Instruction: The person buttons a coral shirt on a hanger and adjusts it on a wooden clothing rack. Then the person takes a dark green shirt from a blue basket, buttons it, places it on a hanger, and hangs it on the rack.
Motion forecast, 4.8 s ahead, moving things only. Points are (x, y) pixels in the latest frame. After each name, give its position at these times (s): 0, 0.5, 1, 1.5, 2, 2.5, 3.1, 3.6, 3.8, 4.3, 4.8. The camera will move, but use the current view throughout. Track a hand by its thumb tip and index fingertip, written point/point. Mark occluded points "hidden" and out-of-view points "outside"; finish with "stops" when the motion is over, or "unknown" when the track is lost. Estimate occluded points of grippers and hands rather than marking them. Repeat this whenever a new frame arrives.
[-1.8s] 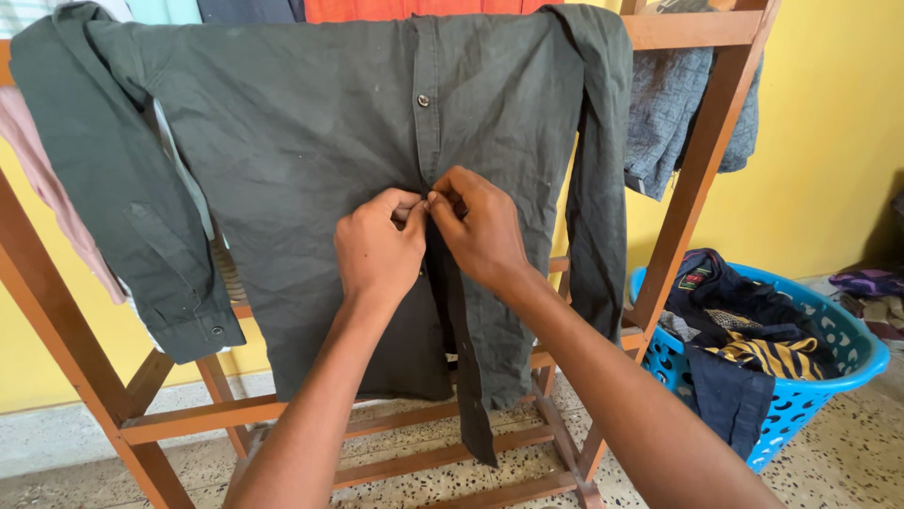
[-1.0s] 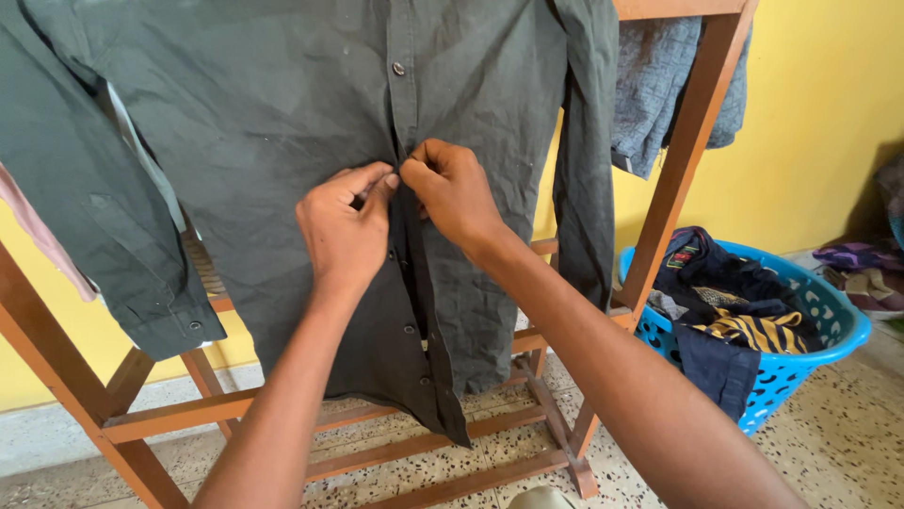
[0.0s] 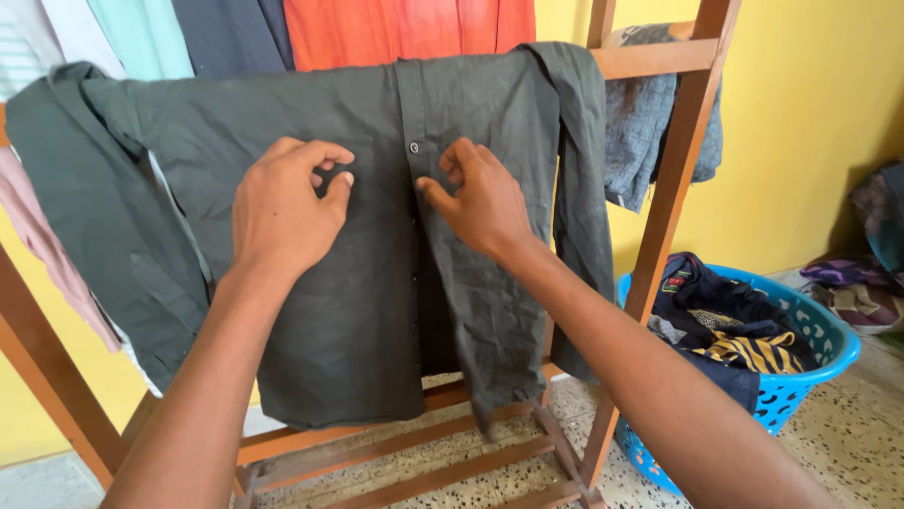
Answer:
dark green button-up shirt: (381, 212) (386, 213) (382, 216) (366, 205) (356, 200) (350, 205) (353, 207) stops
left hand: (345, 179)/(347, 159) (370, 144)/(370, 128) (356, 45)/(363, 36) outside (342, 9)/(339, 20) (353, 38)/(349, 51) (352, 40)/(344, 50) (359, 35)/(353, 54) (357, 47)/(350, 56) stops
right hand: (424, 185)/(451, 168) (416, 151)/(431, 144) (402, 163)/(421, 147) (390, 4)/(398, 1) (366, 16)/(373, 19) (361, 50)/(366, 55) (367, 38)/(369, 44) (367, 32)/(371, 44) (367, 36)/(368, 50) stops

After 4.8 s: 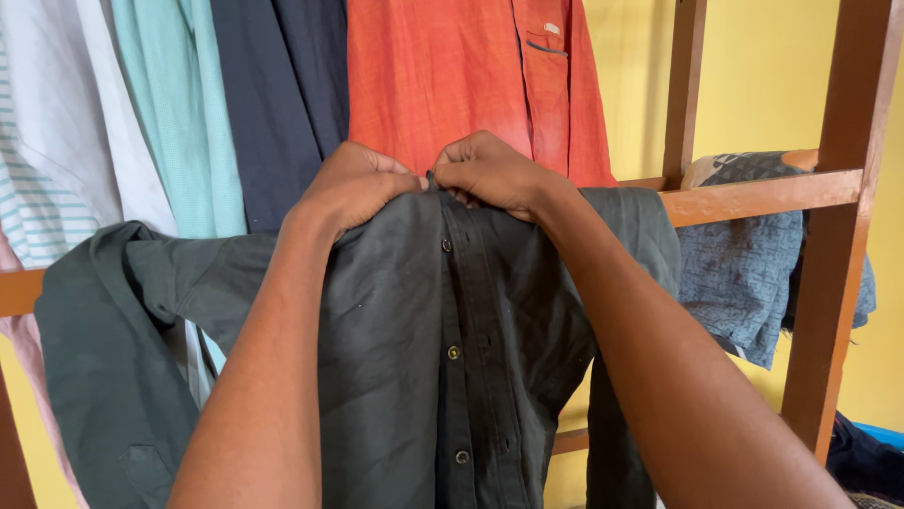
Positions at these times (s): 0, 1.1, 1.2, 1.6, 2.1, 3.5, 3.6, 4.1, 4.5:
dark green button-up shirt: (417, 365) (415, 373) (413, 375) (415, 383) (417, 382) (435, 386) (434, 382) stops
left hand: (421, 186)/(416, 191) (394, 152)/(387, 187) (416, 158)/(394, 197) (423, 211)/(423, 211) (408, 190)/(406, 192) (431, 130)/(423, 172) (443, 158)/(411, 188) (426, 169)/(414, 186) (424, 183)/(420, 185)
right hand: (437, 178)/(444, 190) (463, 142)/(470, 158) (467, 136)/(470, 149) (481, 126)/(479, 137) (468, 132)/(465, 139) (470, 135)/(467, 127) (457, 130)/(457, 128) (435, 146)/(440, 144) (445, 172)/(446, 178)

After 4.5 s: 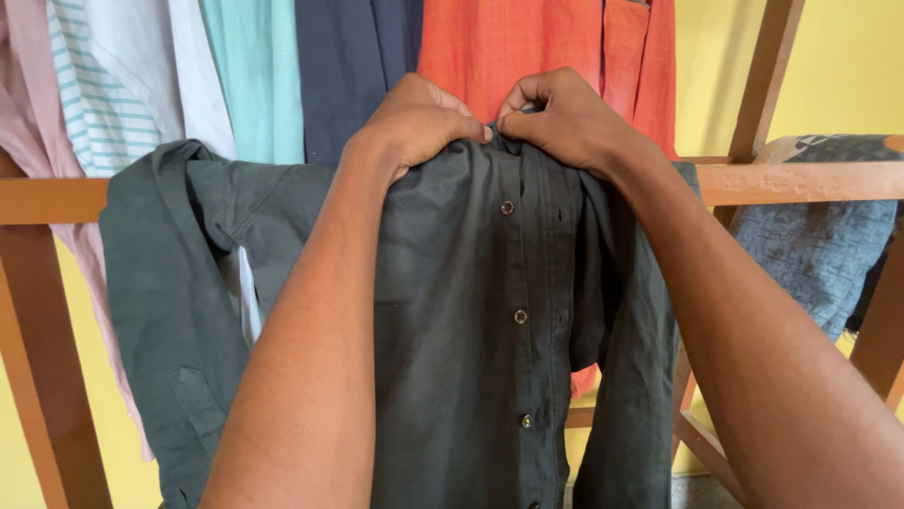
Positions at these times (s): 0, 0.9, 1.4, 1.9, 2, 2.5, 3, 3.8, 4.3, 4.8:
dark green button-up shirt: (463, 336) (450, 332) (452, 332) (451, 332) (450, 331) (443, 336) stops
left hand: (484, 135)/(478, 137) (481, 140)/(470, 142) (485, 131)/(467, 135) (483, 132)/(468, 136) (483, 132)/(472, 134) (478, 138)/(464, 142) (472, 138)/(469, 140) (479, 136)/(454, 152) (473, 143)/(473, 141) (474, 143)/(472, 141)
right hand: (506, 125)/(506, 132) (498, 122)/(503, 134) (499, 120)/(504, 134) (497, 119)/(511, 135) (497, 119)/(515, 133) (495, 124)/(513, 136) (492, 137)/(498, 149) (491, 127)/(498, 139) stops

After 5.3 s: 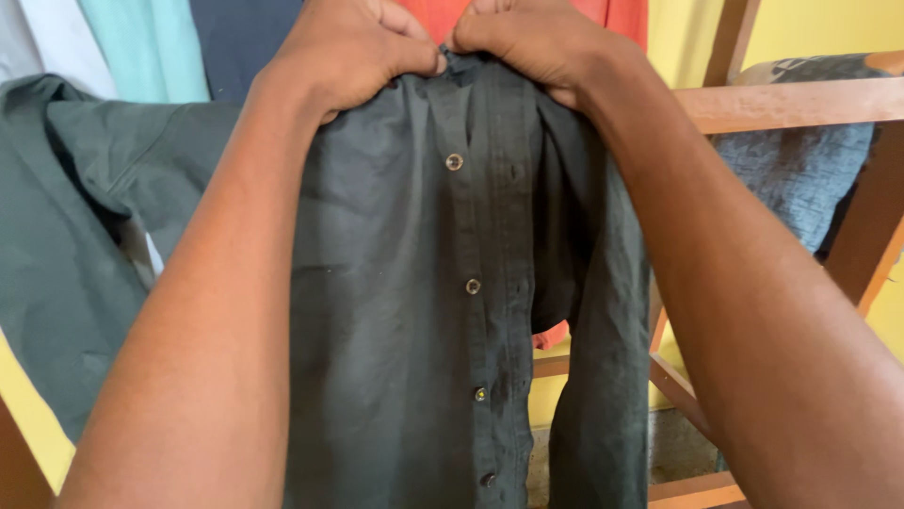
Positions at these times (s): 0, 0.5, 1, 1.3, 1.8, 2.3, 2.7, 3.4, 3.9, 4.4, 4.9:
dark green button-up shirt: (410, 304) (411, 302) (404, 302) (405, 304) (404, 301) (411, 310) (410, 309) (403, 366) (407, 395) (398, 421) (400, 416)
left hand: (435, 65)/(425, 63) (436, 56)/(422, 56) (425, 40)/(391, 72) (414, 44)/(375, 83) (415, 38)/(391, 73) (439, 50)/(436, 52) (426, 28)/(385, 61) (299, 131)/(257, 125) (267, 217)/(270, 156) (373, 191)/(380, 151) (454, 188)/(433, 148)
right hand: (455, 43)/(465, 54) (459, 37)/(455, 50) (462, 25)/(465, 53) (468, 27)/(474, 63) (473, 28)/(471, 51) (447, 39)/(447, 45) (456, 25)/(482, 48) (603, 150)/(637, 104) (720, 219)/(687, 133) (674, 254)/(662, 191) (442, 227)/(497, 210)

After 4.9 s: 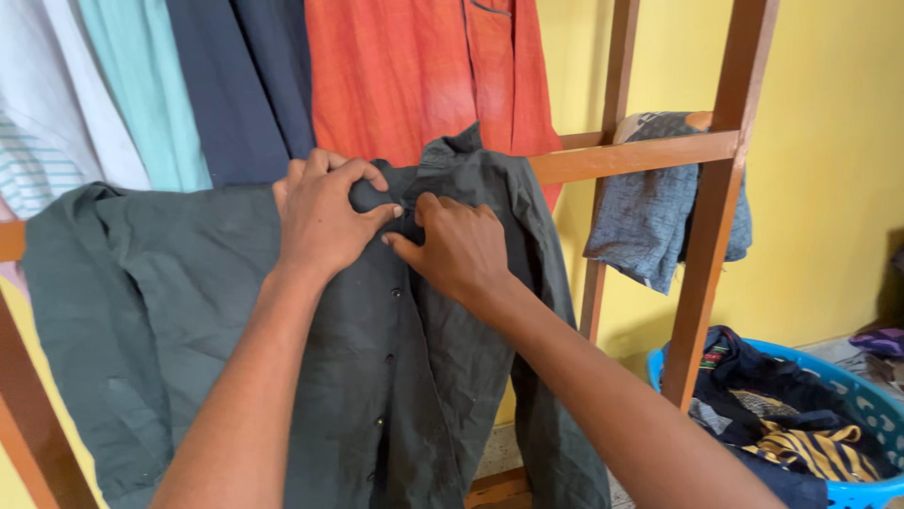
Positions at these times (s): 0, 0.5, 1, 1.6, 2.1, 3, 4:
dark green button-up shirt: (374, 368) (363, 374) (364, 369) (353, 369) (330, 374) (363, 334) (351, 368)
left hand: (397, 213)/(380, 189) (408, 221)/(390, 197) (400, 209)/(393, 197) (344, 199)/(338, 183) (289, 182)/(288, 198) (271, 154)/(268, 159) outside
right hand: (391, 239)/(427, 225) (414, 204)/(412, 210) (412, 196)/(424, 196) (472, 183)/(483, 183) (533, 193)/(542, 219) (572, 22)/(570, 41) (357, 34)/(357, 33)

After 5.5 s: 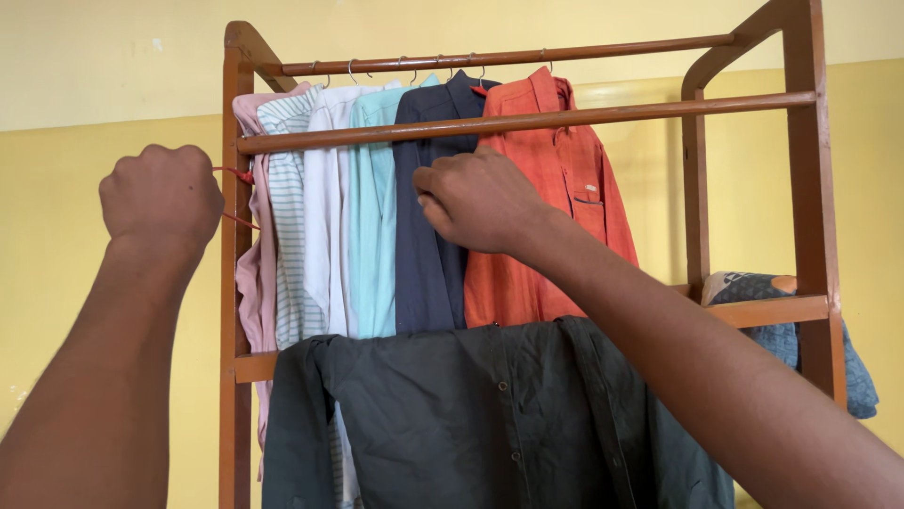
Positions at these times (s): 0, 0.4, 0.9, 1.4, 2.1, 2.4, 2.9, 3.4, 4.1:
red hanger with metal hook: (240, 198) (251, 204) (230, 222) (308, 255) (533, 303) (537, 325) (511, 357) (499, 364) (474, 362)
left hand: (189, 186)/(189, 189) (217, 199)/(215, 197) (209, 193)/(175, 197) (303, 139)/(291, 149) (483, 250)/(481, 246) (450, 298)/(463, 291) (378, 378)/(401, 373) (367, 389)/(388, 388) (355, 383)/(369, 392)
right hand: (428, 201)/(434, 195) (430, 204)/(443, 202) (464, 236)/(476, 237) (494, 297)/(495, 291) (586, 304)/(582, 286) (587, 339)/(574, 317) (561, 389)/(539, 347) (548, 379)/(524, 361) (556, 375)/(549, 355)

